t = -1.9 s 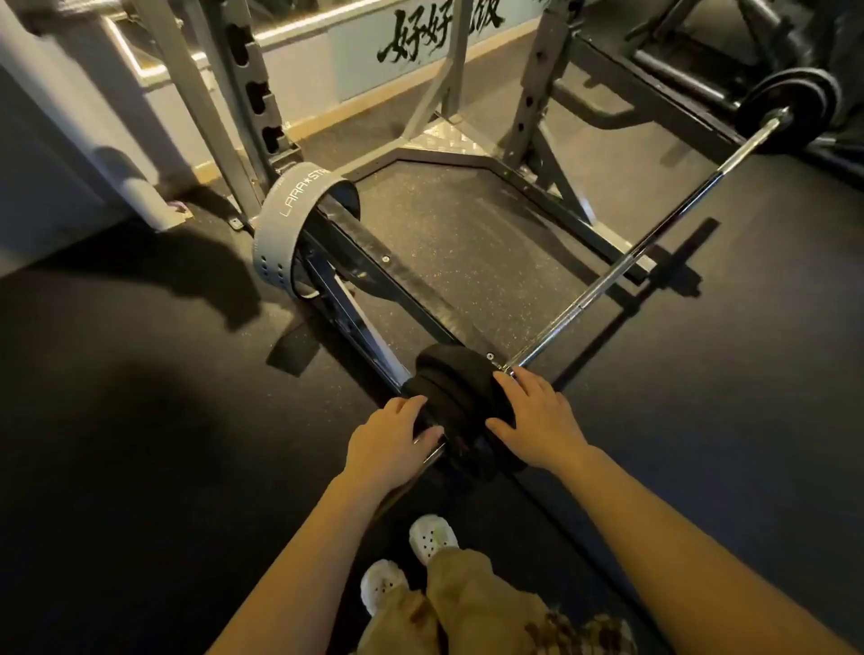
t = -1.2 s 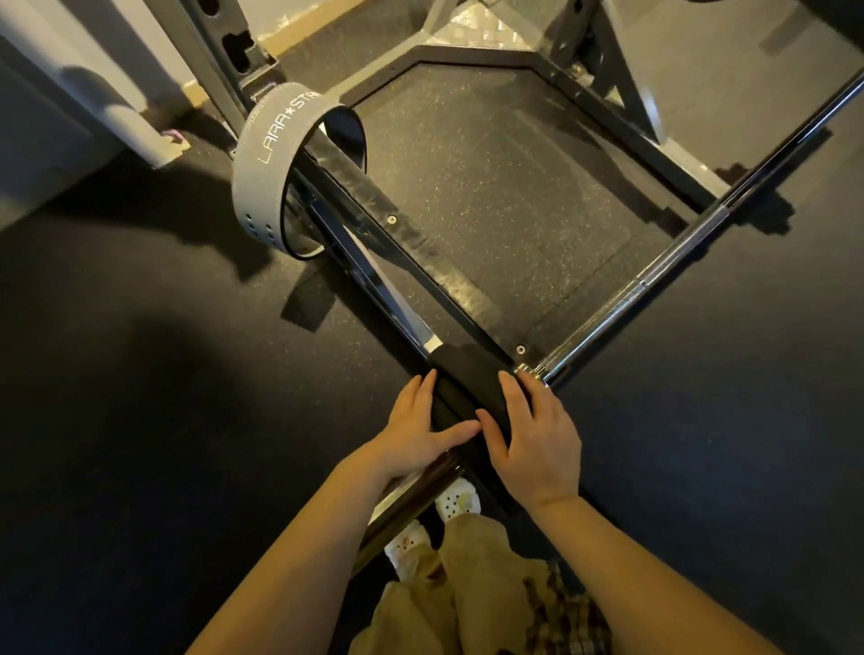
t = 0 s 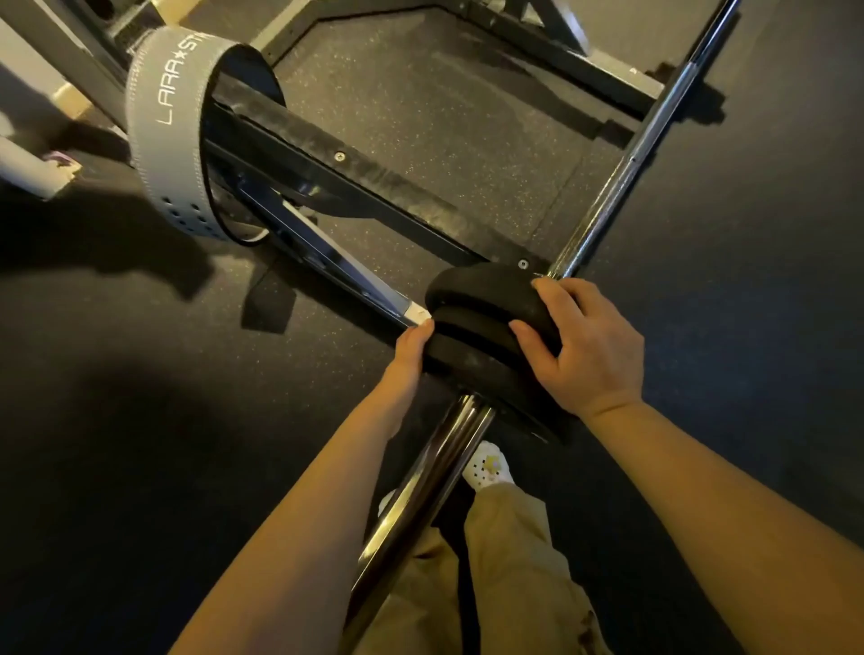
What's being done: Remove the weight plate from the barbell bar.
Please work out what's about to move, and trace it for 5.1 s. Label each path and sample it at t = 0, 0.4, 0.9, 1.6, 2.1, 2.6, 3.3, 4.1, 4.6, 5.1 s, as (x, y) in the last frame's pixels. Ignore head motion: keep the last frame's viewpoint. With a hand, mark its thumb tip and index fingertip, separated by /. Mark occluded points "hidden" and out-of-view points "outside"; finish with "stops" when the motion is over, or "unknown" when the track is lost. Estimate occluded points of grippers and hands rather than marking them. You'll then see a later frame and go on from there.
small black 2.5 kg weight plate: (483, 380) (491, 378) (486, 384) (488, 387) (473, 383) (474, 388) (475, 408) (481, 411) (467, 413) (461, 403)
left hand: (434, 323)/(424, 336) (461, 303)/(427, 279) (429, 322)/(435, 316) (442, 329)/(411, 294) (395, 322)/(378, 315) (429, 336)/(429, 339) (504, 407)/(491, 386) (448, 360)/(449, 370) (532, 445)/(512, 426) (541, 494)/(526, 452)
right hand: (516, 319)/(536, 282) (517, 321)/(540, 286) (517, 322)/(540, 289) (522, 323)/(546, 289) (521, 322)/(545, 288) (524, 328)/(547, 292) stops

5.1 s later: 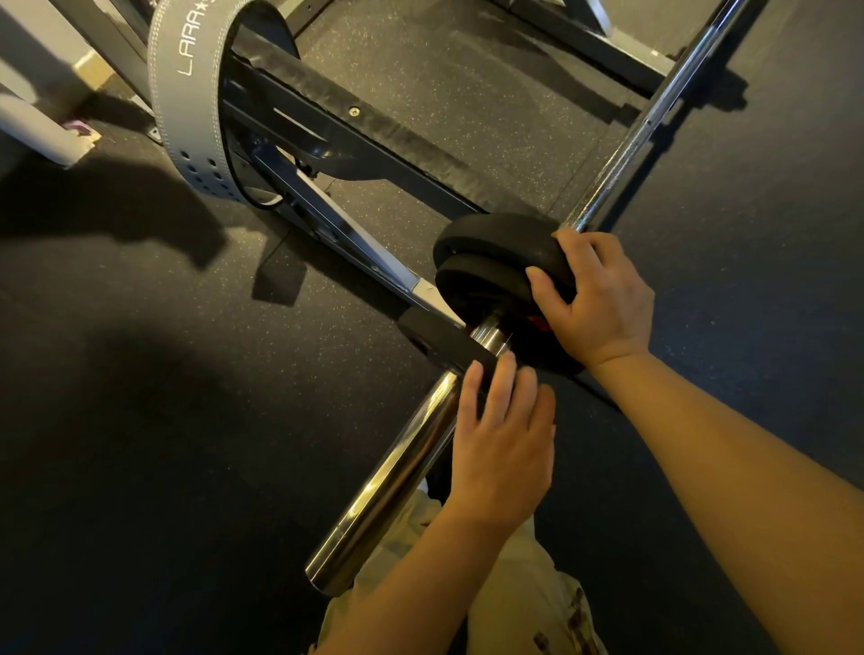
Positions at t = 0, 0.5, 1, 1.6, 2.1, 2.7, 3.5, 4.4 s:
small black 2.5 kg weight plate: (466, 358) (473, 366) (474, 380) (462, 385) (472, 396) (450, 398) (453, 421) (443, 408)
left hand: (541, 437)/(528, 397) (431, 290)/(435, 301) (462, 331)/(452, 344) (535, 410)/(493, 389) (497, 316)/(480, 328) (534, 428)/(502, 421) (442, 364)/(432, 394) (409, 325)/(422, 335)
right hand: (533, 267)/(555, 240) (533, 268)/(557, 238) (535, 266)/(559, 239) (537, 267)/(559, 241) (536, 271)/(559, 240) (538, 270)/(563, 242) (539, 271)/(564, 240) (463, 457)/(473, 442)

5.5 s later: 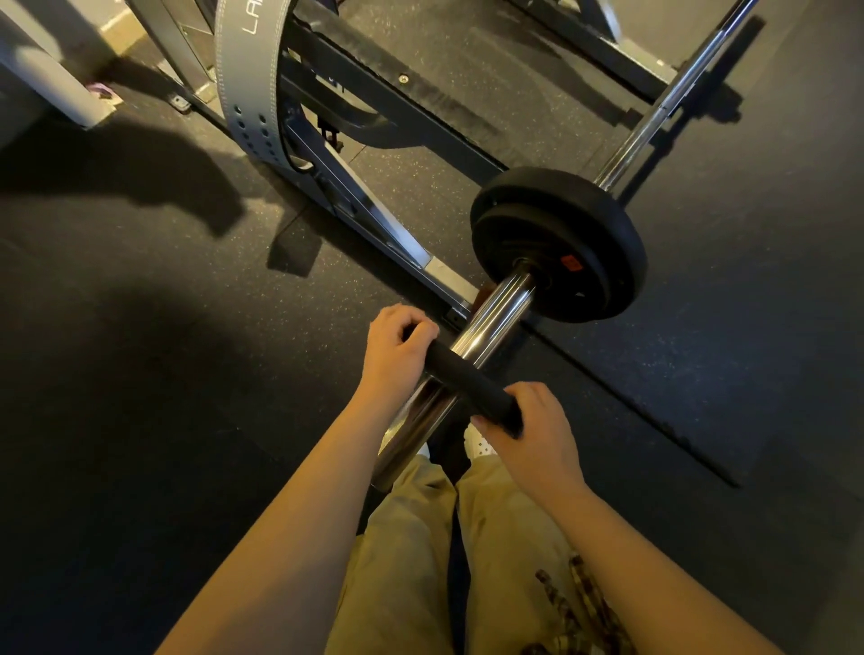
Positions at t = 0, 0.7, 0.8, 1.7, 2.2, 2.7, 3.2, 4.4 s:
small black 2.5 kg weight plate: (462, 378) (468, 388) (469, 388) (444, 394) (425, 384) (434, 400) (425, 405) (401, 441)
left hand: (435, 326)/(441, 327) (456, 357)/(458, 336) (460, 344)/(461, 334) (411, 331)/(407, 310) (406, 361)/(406, 330) (431, 384)/(427, 365) (419, 401)/(416, 375) (353, 413)/(370, 395)
right hand: (470, 420)/(492, 401) (469, 413)/(484, 400) (475, 419)/(487, 401) (478, 450)/(470, 409) (435, 406)/(443, 385) (456, 437)/(456, 401) (448, 446)/(441, 405) (428, 481)/(429, 455)

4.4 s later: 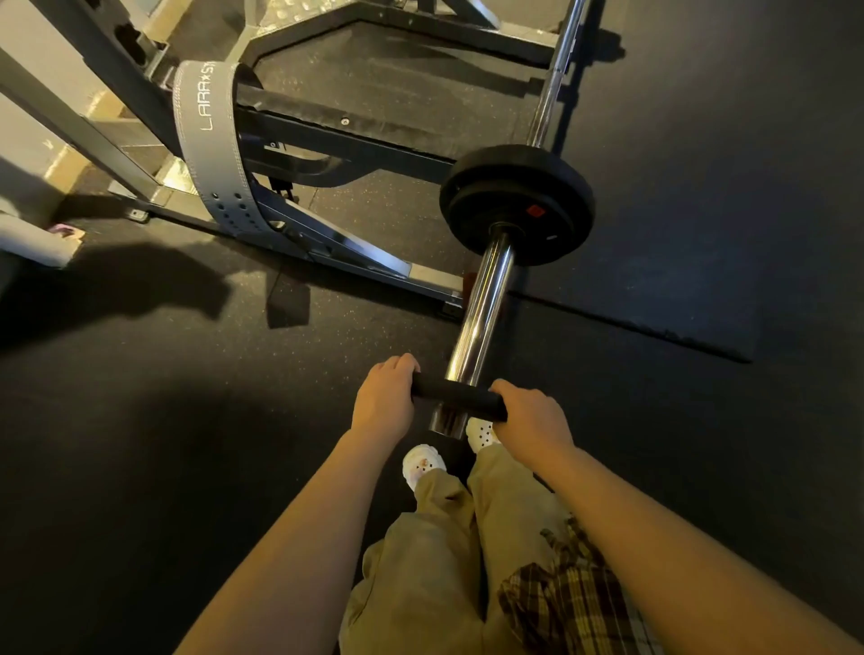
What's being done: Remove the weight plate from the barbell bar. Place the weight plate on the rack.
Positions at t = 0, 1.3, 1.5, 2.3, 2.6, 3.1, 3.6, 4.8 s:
small black 2.5 kg weight plate: (458, 396) (444, 431) (416, 458) outside outside outside hidden outside
left hand: (412, 389)/(420, 370) (396, 425)/(406, 405) (371, 458)/(382, 436) outside outside outside unknown
right hand: (491, 417)/(483, 398) (474, 449)/(469, 430) (450, 461)/(445, 451) outside unknown

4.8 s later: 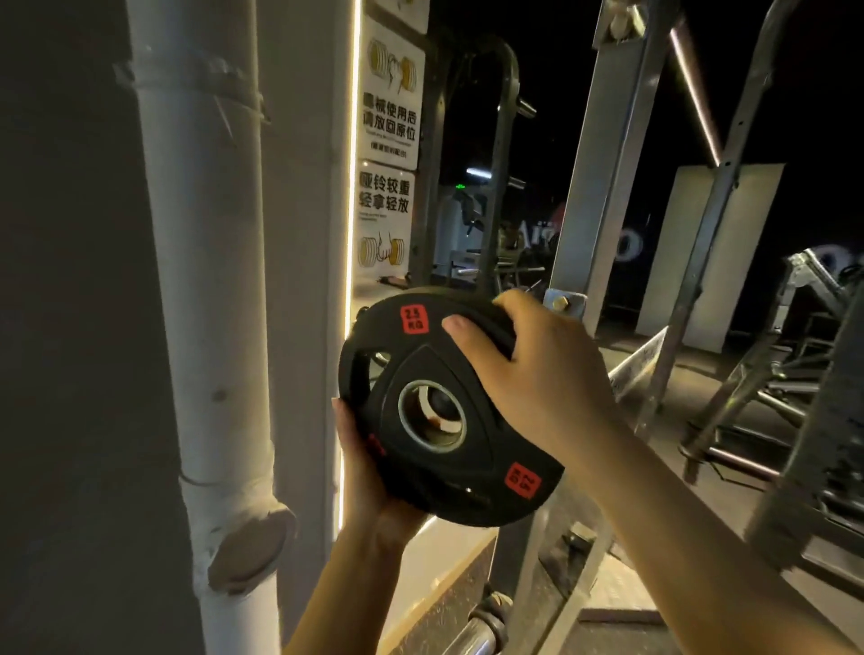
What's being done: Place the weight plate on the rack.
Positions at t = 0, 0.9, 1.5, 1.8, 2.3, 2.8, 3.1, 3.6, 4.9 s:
small black 2.5 kg weight plate: (440, 411) (456, 394) (456, 393) (460, 391) (478, 383) (489, 379) stops
left hand: (354, 396)/(427, 382) (377, 413)/(434, 393) (379, 389)/(436, 379) (374, 353)/(428, 359) (407, 385)/(449, 393) (442, 293)/(437, 333) (475, 291)/(463, 268) (439, 299)/(428, 296) (455, 272)/(481, 273)
right hand: (451, 317)/(475, 321) (420, 286)/(453, 294) (446, 288)/(471, 299) (499, 312)/(514, 325) (475, 280)/(501, 291) (555, 381)/(557, 377) (467, 261)/(493, 262) (510, 294)/(525, 299) (519, 287)/(523, 285)

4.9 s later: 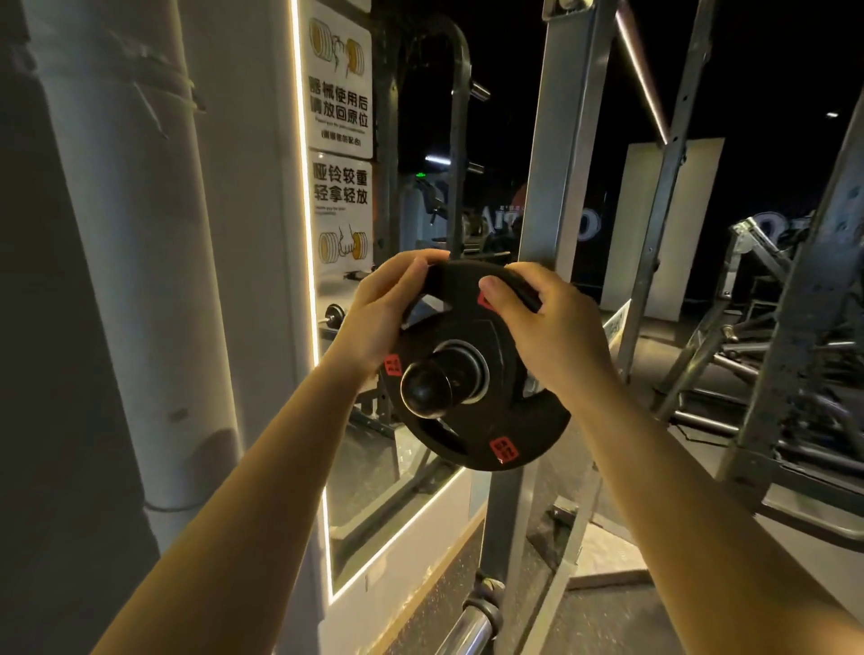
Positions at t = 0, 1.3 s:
left hand: (421, 263)/(448, 262) (433, 320)/(433, 321)
right hand: (487, 274)/(491, 271) (440, 270)/(478, 277)

